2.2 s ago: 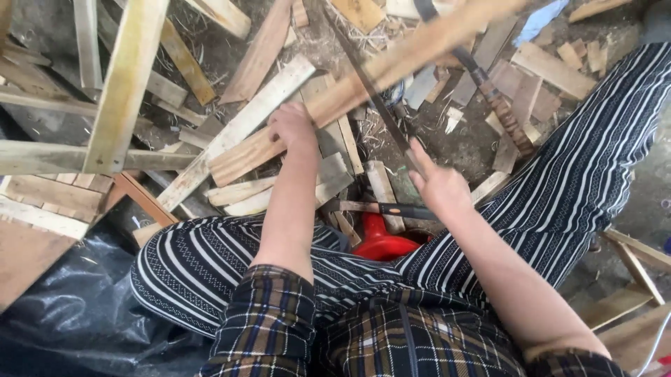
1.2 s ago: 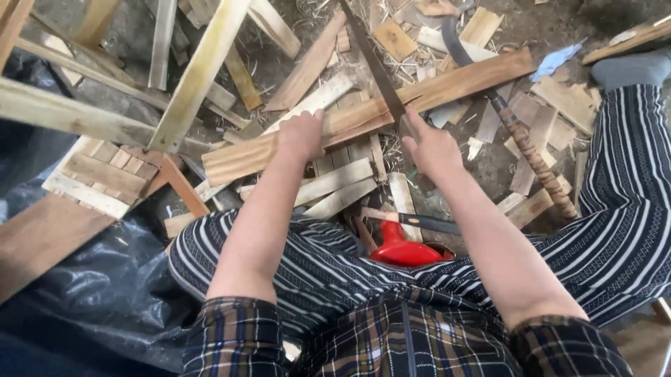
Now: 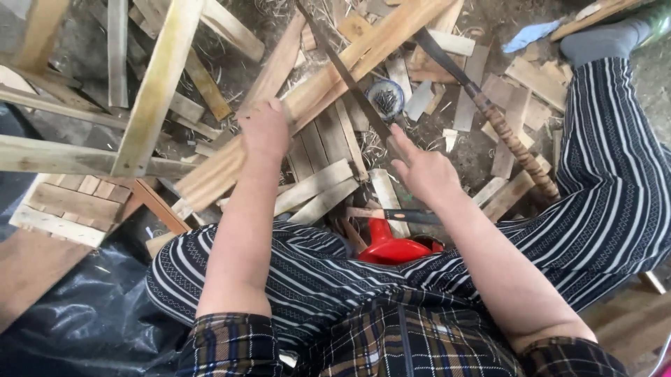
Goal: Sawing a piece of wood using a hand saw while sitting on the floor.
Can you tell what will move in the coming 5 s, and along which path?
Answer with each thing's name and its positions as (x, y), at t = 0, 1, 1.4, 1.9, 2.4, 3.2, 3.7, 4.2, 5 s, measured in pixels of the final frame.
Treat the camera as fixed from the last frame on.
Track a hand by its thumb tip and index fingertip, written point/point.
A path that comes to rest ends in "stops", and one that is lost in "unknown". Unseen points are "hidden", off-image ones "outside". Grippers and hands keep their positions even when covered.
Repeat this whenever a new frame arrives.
hand saw: (356, 94) (387, 136) (373, 140) (369, 140) (366, 135) (393, 142) (391, 142) (378, 112) (351, 88)
long tan wooden plank: (320, 92) (363, 111) (364, 107) (357, 111) (361, 109) (365, 103) (358, 103) (369, 107) (370, 106)
left hand: (276, 119)/(271, 113) (307, 144)/(301, 141) (310, 145)/(304, 139) (308, 142)/(299, 126) (308, 145)/(301, 135) (338, 111)/(339, 114) (337, 116)/(339, 118) (346, 119)/(345, 107) (341, 120)/(339, 104)
right hand: (398, 165)/(394, 130) (424, 213)/(429, 177) (411, 202)/(406, 169) (410, 205)/(405, 173) (404, 205)/(398, 171) (428, 215)/(427, 181) (431, 214)/(429, 179) (407, 171)/(406, 139) (381, 145)/(378, 117)

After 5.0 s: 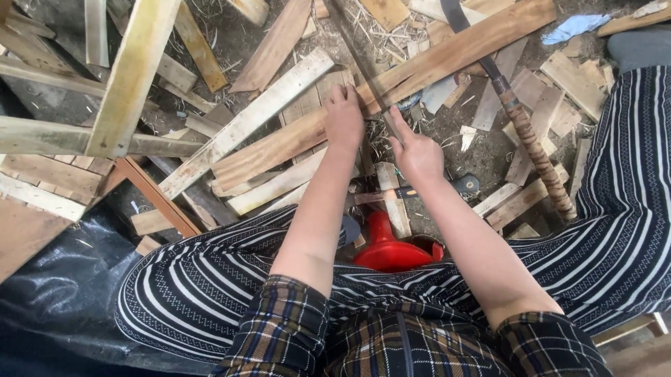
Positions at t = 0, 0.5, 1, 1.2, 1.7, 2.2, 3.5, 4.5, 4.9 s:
hand saw: (365, 71) (365, 69) (371, 85) (362, 66) (361, 60) (388, 121) (391, 127) (384, 112) (370, 74)
left hand: (349, 105)/(348, 87) (353, 113)/(346, 88) (356, 118)/(350, 87) (353, 115)/(352, 87) (355, 117)/(351, 87) (360, 116)/(351, 87) (363, 112)/(350, 85) (362, 113)/(349, 83) (355, 114)/(348, 83)
right hand: (392, 139)/(392, 106) (390, 139)/(392, 106) (395, 157)/(396, 126) (390, 143)/(391, 107) (390, 138)/(385, 100) (419, 199)/(421, 162) (421, 207)/(422, 170) (418, 190)/(419, 155) (400, 148)/(398, 112)

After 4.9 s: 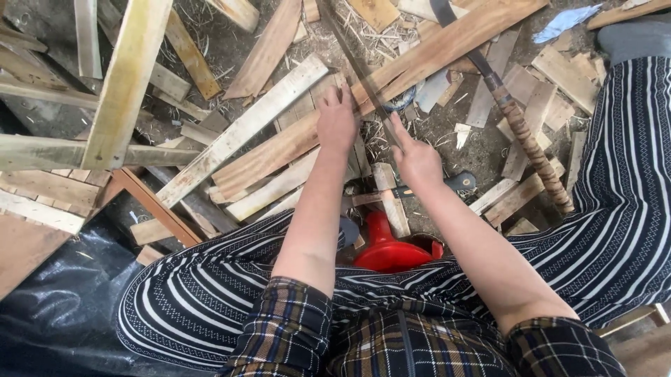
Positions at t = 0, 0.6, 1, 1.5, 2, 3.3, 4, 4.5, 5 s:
hand saw: (364, 75) (362, 72) (382, 117) (386, 121) (370, 89) (379, 116) (356, 64) (366, 81) (459, 100)
right hand: (396, 148)/(394, 113) (389, 142)/(389, 109) (410, 190)/(412, 156) (417, 201)/(417, 165) (398, 164)/(397, 132) (415, 195)/(413, 161) (386, 137)/(384, 103) (391, 147)/(390, 114) (448, 170)/(472, 148)

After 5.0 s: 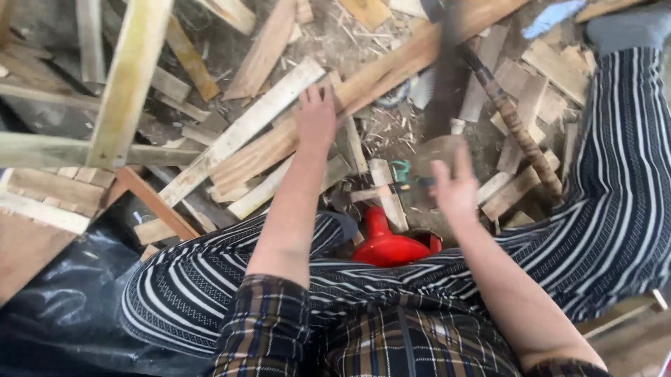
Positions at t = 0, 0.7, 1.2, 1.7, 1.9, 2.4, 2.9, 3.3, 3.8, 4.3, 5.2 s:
hand saw: (446, 94) (481, 100) (468, 107) stops
long tan wooden plank: (362, 89) (351, 76) (214, 162) (221, 202) (224, 209) (224, 212) (209, 177) (250, 125) (253, 130) (258, 128) (275, 159)
left hand: (338, 117)/(325, 88) (277, 98)/(276, 101) (151, 175)/(141, 171) (103, 238)/(59, 237) (119, 243)/(63, 240) (117, 243)/(64, 240) (113, 210)/(49, 203) (182, 155)/(112, 164) (193, 160)/(129, 167) (224, 153)/(183, 162) (181, 158)/(155, 168)
right hand: (438, 164)/(461, 142) (447, 166)/(461, 156) (429, 136)/(399, 94) (421, 167)/(412, 158) (422, 188)/(420, 177) (426, 212)/(433, 203) (434, 192)/(443, 184) (462, 163)/(476, 171) (446, 158)/(463, 163) (422, 160)/(425, 163) (477, 153)/(474, 149)

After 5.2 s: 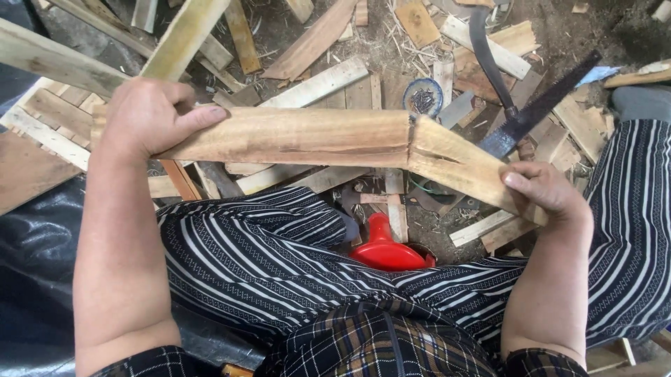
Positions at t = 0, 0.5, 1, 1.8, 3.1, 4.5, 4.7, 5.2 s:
long tan wooden plank: (315, 137) (301, 100) (277, 108) (367, 122) (369, 126) (422, 103) (425, 104) (386, 106)
short tan plank piece: (477, 170) (472, 124) (517, 53) (503, 60) stops
pale wooden slat: (325, 179) (325, 179) (325, 179) (325, 179) (270, 204) (249, 116) (261, 106) (296, 158)
short pale wooden slat: (278, 175) (278, 175) (278, 175) (278, 175) (292, 145) (282, 140) stops
left hand: (224, 111)/(190, 116) (236, 94)/(220, 109) (245, 106)/(213, 112) (180, 140)/(172, 131) (289, 184)/(263, 160) (247, 60)/(269, 66) (265, 54)/(272, 56) (308, 150)/(297, 147)
right hand: (505, 179)/(499, 176) (471, 153)/(448, 172) (484, 67)/(491, 57) (378, 191)/(408, 157) (380, 194)/(409, 155) (432, 155)/(418, 144) (433, 158)/(421, 146) (392, 182)/(419, 152)

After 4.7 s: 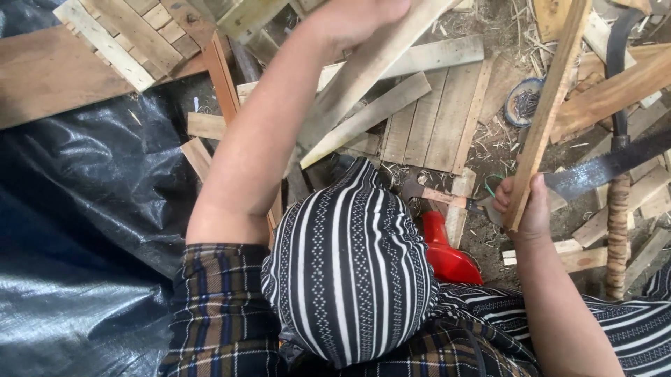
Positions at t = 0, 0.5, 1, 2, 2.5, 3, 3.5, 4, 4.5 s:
long tan wooden plank: (547, 110) (490, 100) (516, 105) (515, 108) (485, 108) (502, 98) (517, 91) (480, 103) (479, 110)
long whitish wooden slat: (362, 71) (362, 71) (345, 69) (364, 71) stops
pale wooden slat: (367, 65) (366, 130) (374, 133) (374, 133) (374, 133) (374, 132) (382, 151) (399, 161) (399, 161)
left hand: (404, 4)/(398, 9) (387, 126)/(374, 120) (300, 77)/(303, 68) (335, 87)/(315, 83) (334, 77)/(314, 81) (363, 161)/(364, 117) (345, 166)/(352, 142) (329, 150)/(327, 123) (274, 52)/(253, 2)
right hand: (539, 172)/(518, 155) (469, 184)/(508, 160) (481, 183)/(523, 162) (478, 182)/(524, 164) (464, 185)/(513, 158) (472, 183)/(522, 159) (481, 174)/(534, 151) (460, 174)/(502, 152) (468, 171)/(500, 149)

